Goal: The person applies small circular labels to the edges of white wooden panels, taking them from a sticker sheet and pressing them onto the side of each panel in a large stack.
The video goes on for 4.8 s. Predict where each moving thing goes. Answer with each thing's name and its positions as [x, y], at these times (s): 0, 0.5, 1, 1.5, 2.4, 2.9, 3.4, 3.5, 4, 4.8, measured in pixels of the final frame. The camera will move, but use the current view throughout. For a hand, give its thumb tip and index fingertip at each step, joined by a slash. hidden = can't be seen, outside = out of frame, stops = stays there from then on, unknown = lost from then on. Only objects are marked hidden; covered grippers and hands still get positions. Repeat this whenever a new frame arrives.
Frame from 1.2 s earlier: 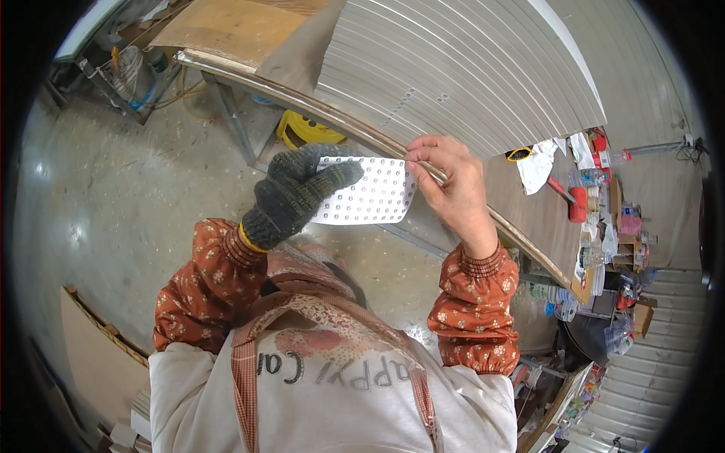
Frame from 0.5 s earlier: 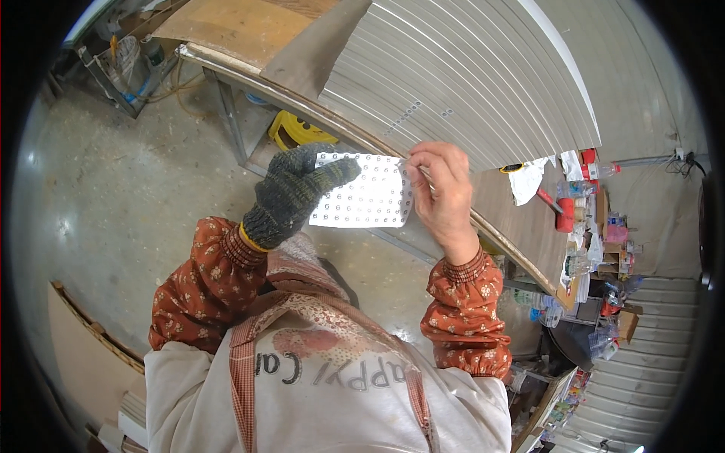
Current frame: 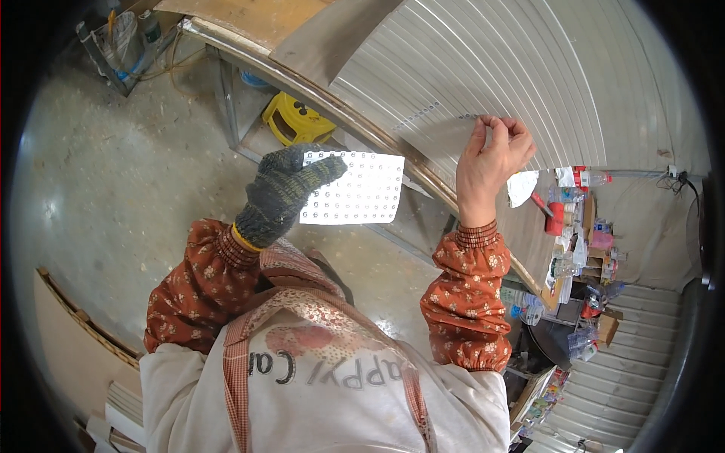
white sticker sheet: [352, 188] [349, 189] [351, 191] [353, 193] [349, 193] [348, 193] [335, 197] [328, 200] [325, 226] [307, 224]
small circular label: [480, 118] [481, 117] [481, 115] [472, 120] [472, 110] [473, 113] [482, 113] [482, 108] [481, 113] [488, 105]
left hand: [333, 172]/[336, 161] [328, 175]/[332, 161] [329, 181]/[327, 166] [335, 176]/[341, 165] [332, 175]/[338, 164] [328, 185]/[337, 167] [315, 190]/[324, 172] [306, 194]/[316, 177] [307, 228]/[312, 211] [287, 216]/[291, 209]
right hand: [479, 123]/[485, 119] [479, 124]/[483, 118] [476, 123]/[486, 122] [474, 127]/[488, 129] [471, 117]/[477, 110] [473, 120]/[478, 114] [480, 117]/[486, 117] [481, 113]/[487, 114] [480, 117]/[487, 113] [487, 112]/[490, 105]

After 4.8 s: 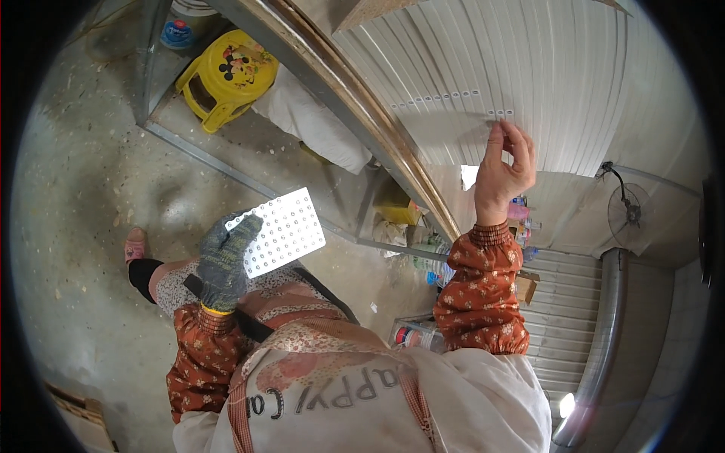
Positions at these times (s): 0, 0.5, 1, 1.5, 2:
white sticker sheet: [276, 233] [270, 236] [263, 239] stops
left hand: [251, 227]/[252, 216] [245, 234]/[243, 222] [238, 234]/[240, 224] [234, 236]/[234, 226] [234, 236]/[234, 226]

